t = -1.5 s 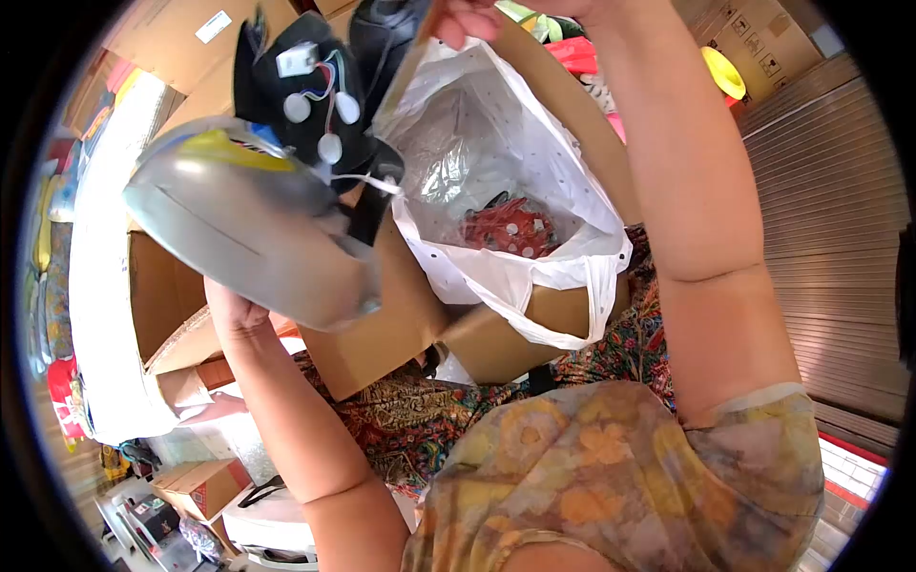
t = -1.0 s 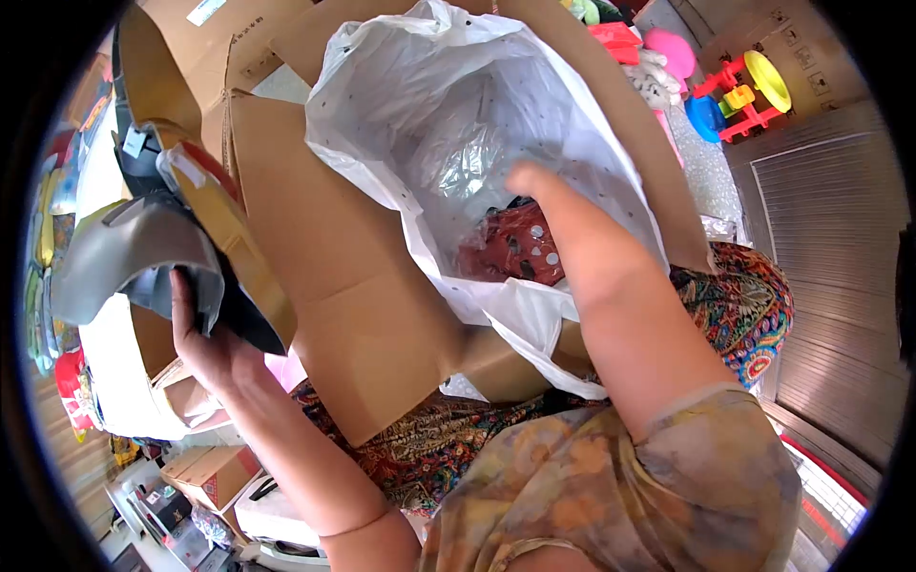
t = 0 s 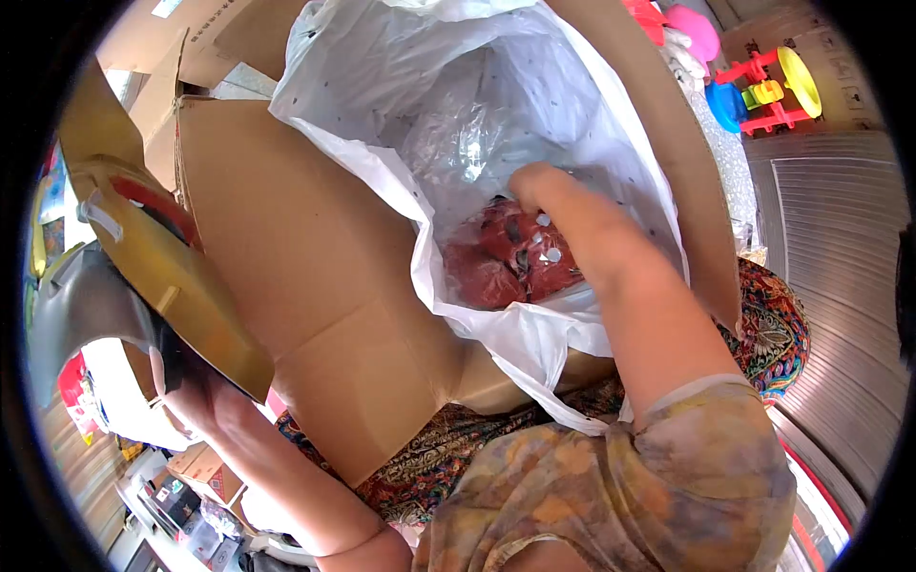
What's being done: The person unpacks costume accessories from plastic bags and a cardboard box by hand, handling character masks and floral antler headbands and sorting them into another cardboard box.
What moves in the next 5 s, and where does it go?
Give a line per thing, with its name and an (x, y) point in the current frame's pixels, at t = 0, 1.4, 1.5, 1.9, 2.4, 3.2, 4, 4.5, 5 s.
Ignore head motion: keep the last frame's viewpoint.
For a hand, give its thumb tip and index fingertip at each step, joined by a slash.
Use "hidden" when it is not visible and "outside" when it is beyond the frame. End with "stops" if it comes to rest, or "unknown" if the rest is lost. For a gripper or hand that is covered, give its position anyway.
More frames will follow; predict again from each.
silver mask with yellow eyes: (89, 315) (85, 347) (95, 336) (145, 359) (294, 448) (464, 527) (460, 507) (401, 526) (147, 389)
gold and black horned mask: (150, 243) (120, 273) (121, 257) (103, 210) (467, 462) (532, 520) (568, 544) outside (79, 261)
plastic-wrapped red and black masks: (512, 255) (789, 43) hidden outside hidden hidden outside hidden (259, 341)
white dotted plastic bag: (479, 172) (479, 172) (479, 172) (479, 172) (479, 172) (479, 172) (479, 172) (479, 172) (517, 182)
left hand: (157, 336)/(163, 292) (144, 365)/(142, 316) (143, 351)/(149, 300) (158, 382)/(148, 338) (262, 456)/(257, 427) (402, 481)/(400, 479) (409, 484)/(407, 459) (350, 504)/(340, 497) (142, 410)/(131, 382)

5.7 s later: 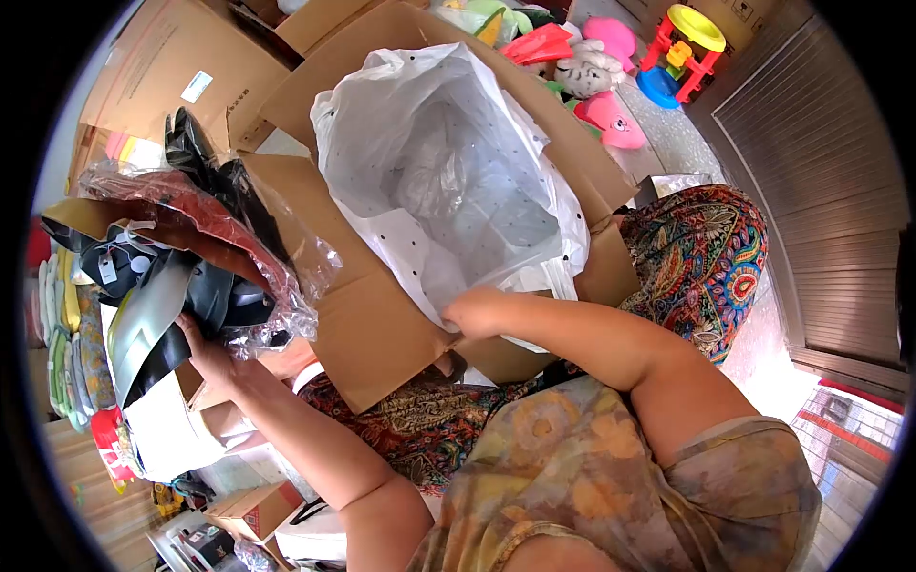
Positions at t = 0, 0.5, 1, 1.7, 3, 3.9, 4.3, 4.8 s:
silver mask with yellow eyes: (150, 326) (146, 338) (150, 337) (154, 335) (152, 382) (165, 415) (163, 405) (158, 411)
gold and black horned mask: (129, 250) (134, 264) (134, 258) (129, 261) (104, 354) (119, 407) stops
plastic-wrapped red and black masks: (222, 236) (224, 239) (212, 235) (202, 225) (161, 274) (155, 330) (156, 314) (157, 324)
white dotted plastic bag: (451, 186) (447, 191) (465, 174) (448, 176) outside (284, 53) stops
cardboard box with calligraphy: (429, 236) (429, 236) (437, 218) (433, 208) outside outside stops
large open cardboard box: (211, 314) (211, 314) (211, 314) (211, 314) (211, 314) (211, 314) (234, 276) (244, 290)
left hand: (175, 314)/(180, 295) (176, 317)/(181, 297) (175, 315)/(183, 296) (173, 320)/(179, 301) (161, 376)/(157, 366) (172, 399)/(164, 383) stops
right hand: (471, 329)/(457, 325) (595, 217)/(596, 161) (591, 227)/(613, 208) (599, 201)/(594, 198) outside (253, 181)/(230, 179) (282, 273)/(276, 278) (330, 242)/(332, 238)

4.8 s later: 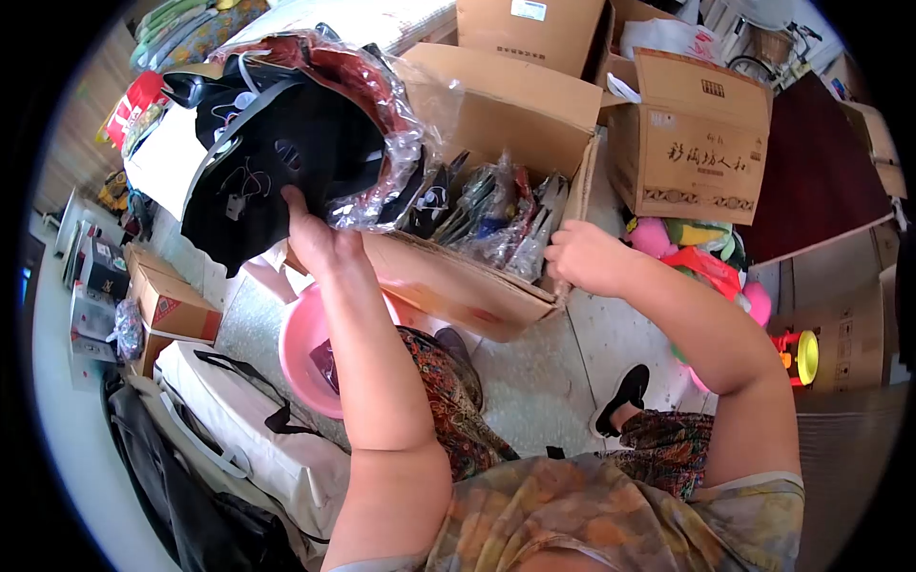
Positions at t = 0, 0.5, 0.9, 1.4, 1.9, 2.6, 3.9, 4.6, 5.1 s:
silver mask with yellow eyes: (265, 172) (324, 126) (421, 154) (472, 150) (508, 165) (385, 119) (381, 96) (362, 114) (375, 107)
gold and black horned mask: (236, 103) (372, 63) (495, 106) (542, 97) (603, 129) (582, 132) (519, 233) (521, 228) (550, 244)
plastic-wrapped red and black masks: (375, 122) (451, 132) (547, 169) (593, 187) (608, 253) (576, 231) (559, 239) (566, 232) (566, 232)
large open cardboard box: (465, 207) (548, 238) (569, 237) stops
left hand: (286, 184)/(293, 157) (373, 147)/(384, 137) (460, 137)/(489, 126) (477, 162)/(481, 144) (504, 169)/(503, 150) (407, 132)/(417, 110) (411, 122)/(428, 102) (393, 129)/(400, 112) (389, 127)/(398, 110)
right hand: (570, 275)/(573, 274) (671, 348)/(671, 347) (688, 357)/(683, 330) (680, 256)/(663, 193) (681, 223)/(658, 176) (629, 171)/(633, 146) (540, 269)/(576, 231) (490, 238)/(480, 216) (528, 271)/(516, 241)

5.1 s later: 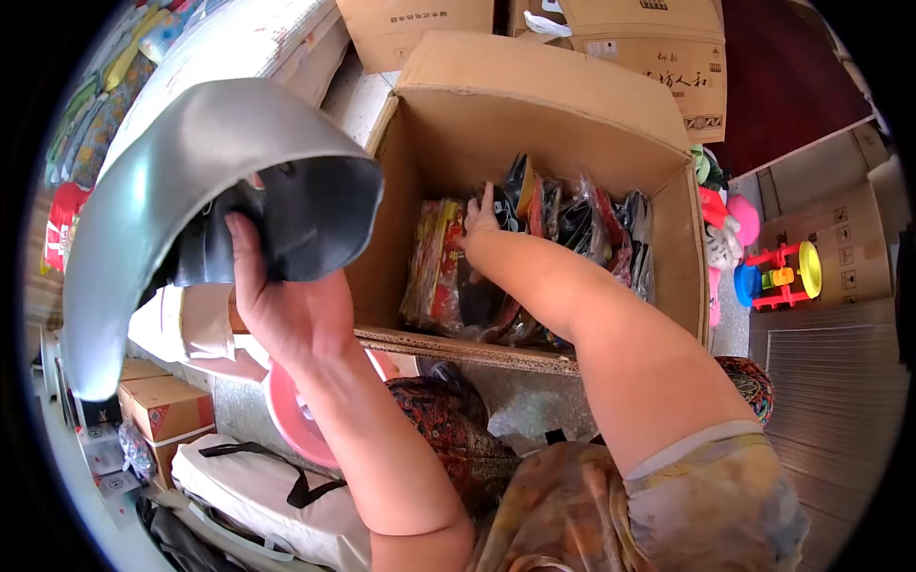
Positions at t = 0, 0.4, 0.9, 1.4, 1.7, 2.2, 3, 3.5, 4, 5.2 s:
silver mask with yellow eyes: (208, 200) (176, 231) (184, 214) (202, 190) (303, 170) (428, 212) (434, 263) hidden hidden hidden
gold and black horned mask: (508, 229) (493, 222) (461, 240) (471, 236) (477, 240) (499, 202) (470, 236) (466, 225) (461, 215) hidden
left hand: (229, 225)/(245, 178) (209, 252)/(221, 209) (217, 244)/(229, 203) (231, 227)/(245, 189) (275, 209)/(273, 194) (374, 215)/(366, 201) (432, 225)/(425, 196) (491, 274)/(485, 285) (414, 215)/(405, 221) (612, 278)/(607, 271)
right hand: (492, 268)/(469, 236) (461, 273)/(443, 237) (467, 286)/(459, 257) (470, 274)/(450, 259) (481, 284)/(457, 264) (482, 268)/(471, 256) (498, 274)/(504, 269) (530, 240)/(521, 229) (806, 421)/(800, 423) (696, 444)/(686, 441)

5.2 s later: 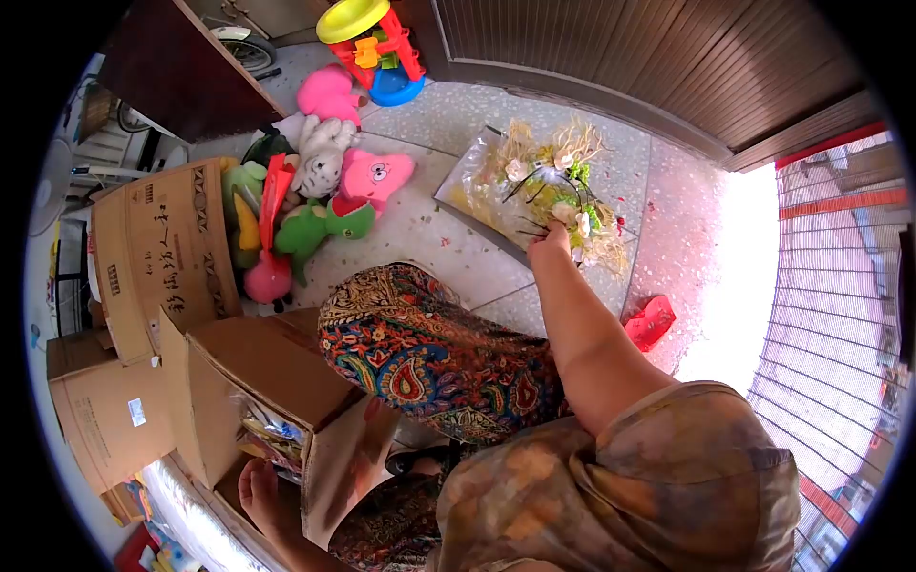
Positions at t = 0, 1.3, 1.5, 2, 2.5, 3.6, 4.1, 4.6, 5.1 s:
floral antler headband with white tulle: (570, 186) (551, 116) (520, 98) (536, 74) (553, 112) (577, 110) (583, 99) (495, 82) (217, 211)
floral antler headband with green sprigs: (577, 197) (562, 123) (535, 102) (553, 75) (568, 115) (590, 114) (599, 102) (520, 78) (223, 207)
left hand: (253, 473)/(255, 464) (264, 479)/(265, 469) (255, 473)/(258, 463) (332, 282)/(336, 262) (526, 210)/(534, 171) (490, 238)/(483, 243) (472, 257)/(477, 246) (396, 172)/(436, 150) (256, 376)/(267, 329)
right hand: (554, 218)/(549, 226) (551, 157)/(559, 143) (548, 143)/(558, 119) (583, 128)/(585, 104) (607, 167)/(594, 151) (613, 158)/(609, 148) (637, 151)/(627, 131) (603, 146)/(585, 126) (390, 183)/(356, 174)

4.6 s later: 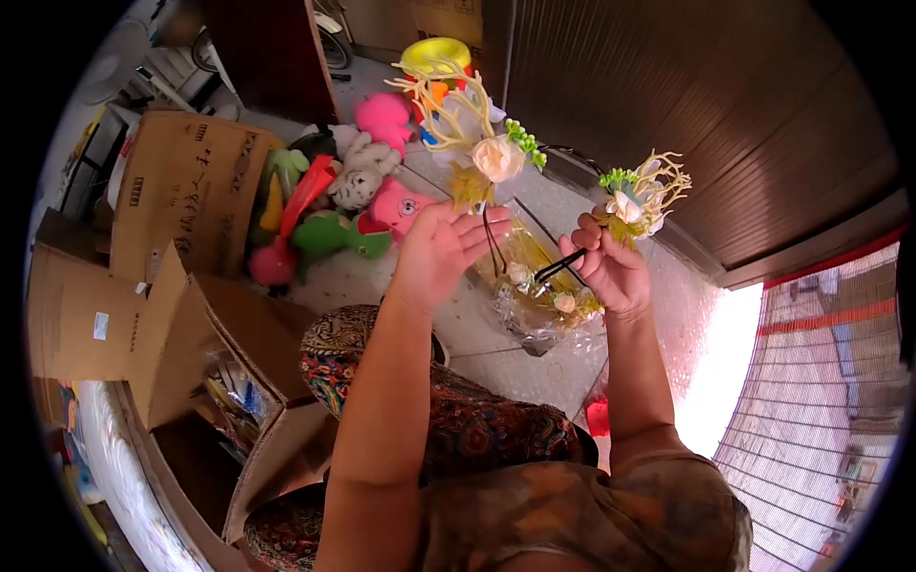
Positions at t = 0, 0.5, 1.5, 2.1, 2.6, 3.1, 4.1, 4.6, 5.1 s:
floral antler headband with white tulle: (544, 164) (315, 176) (128, 392) (131, 401) (127, 425) (126, 451) (140, 453) (156, 420) (168, 434)
floral antler headband with green sprigs: (564, 167) (350, 167) (133, 355) (140, 361) (159, 345) (169, 329) (154, 366) (169, 411) (181, 418)
left hand: (447, 209)/(480, 202) (300, 312)/(330, 278) (187, 411)/(185, 398) (181, 428)/(175, 404) (168, 456)/(161, 433) (161, 484)/(151, 469) (188, 480)/(177, 465) (212, 457)/(198, 442) (220, 463)/(212, 427)
right hand: (609, 234)/(600, 216) (455, 213)/(430, 197) (208, 422)/(197, 417) (202, 414)/(192, 408) (225, 340)/(213, 351) (237, 319)/(224, 331) (219, 424)/(216, 429) (225, 450)/(219, 443) (234, 459)/(224, 450)

